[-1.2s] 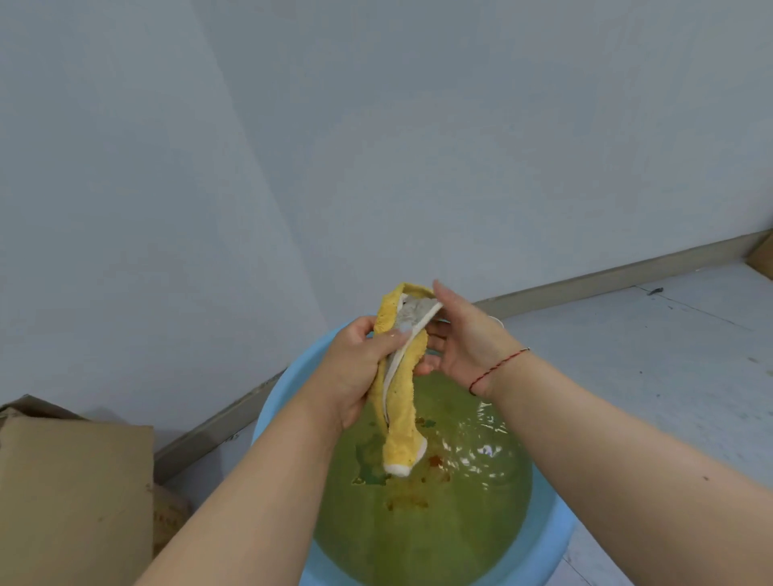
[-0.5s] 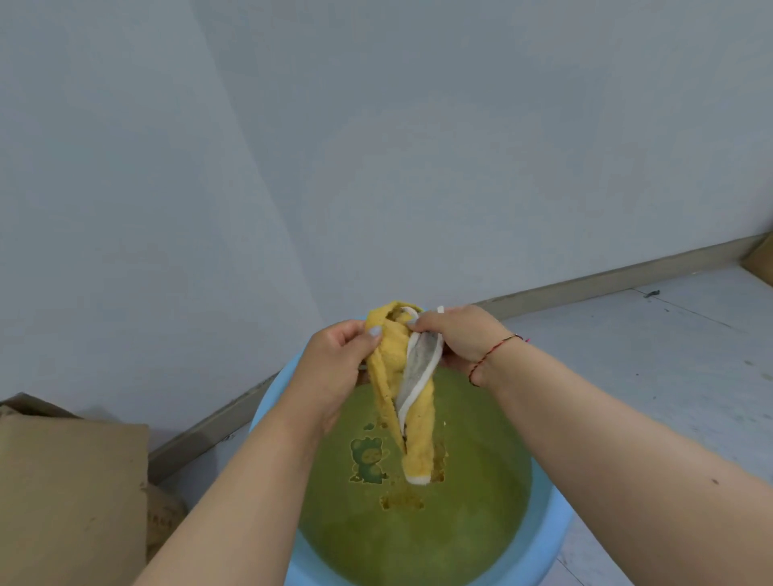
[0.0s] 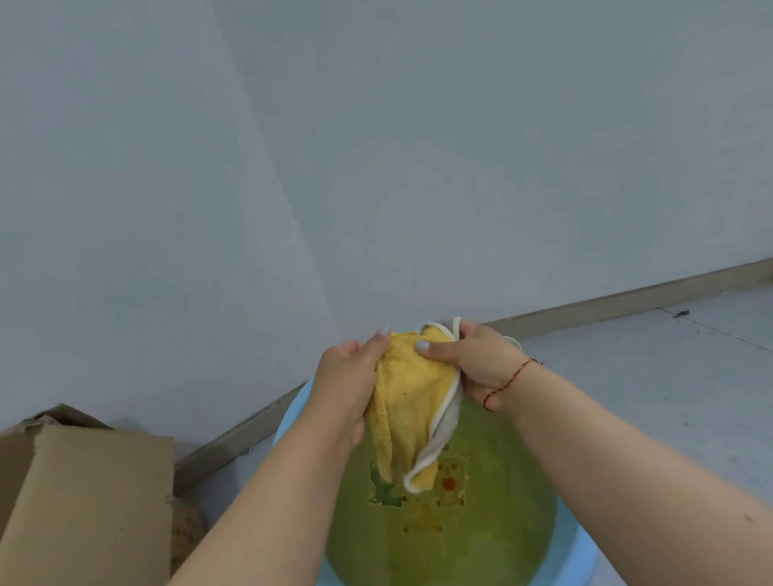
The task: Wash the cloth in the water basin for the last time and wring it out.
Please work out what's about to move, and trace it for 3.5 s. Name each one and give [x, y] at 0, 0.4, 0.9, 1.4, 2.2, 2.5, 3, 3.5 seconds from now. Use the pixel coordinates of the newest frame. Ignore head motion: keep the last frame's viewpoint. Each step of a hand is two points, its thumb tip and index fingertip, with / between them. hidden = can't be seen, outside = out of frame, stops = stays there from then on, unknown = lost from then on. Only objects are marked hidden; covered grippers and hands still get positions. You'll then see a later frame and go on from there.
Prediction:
yellow and grey cloth: [414, 399] [407, 404] [390, 425] [388, 420] [398, 377] [406, 367] [497, 300] [493, 356]
left hand: [388, 327]/[394, 355] [368, 355]/[381, 356] [367, 343]/[356, 342] [374, 344]/[353, 337] [360, 351]/[367, 341] [363, 327]/[356, 329] [458, 269]/[452, 274] [457, 370]/[474, 360]
right hand: [412, 346]/[419, 337] [402, 356]/[461, 330] [397, 368]/[407, 391] [395, 364]/[401, 399] [433, 335]/[454, 325] [447, 311]/[455, 294] [518, 278]/[538, 279] [504, 383]/[513, 378]

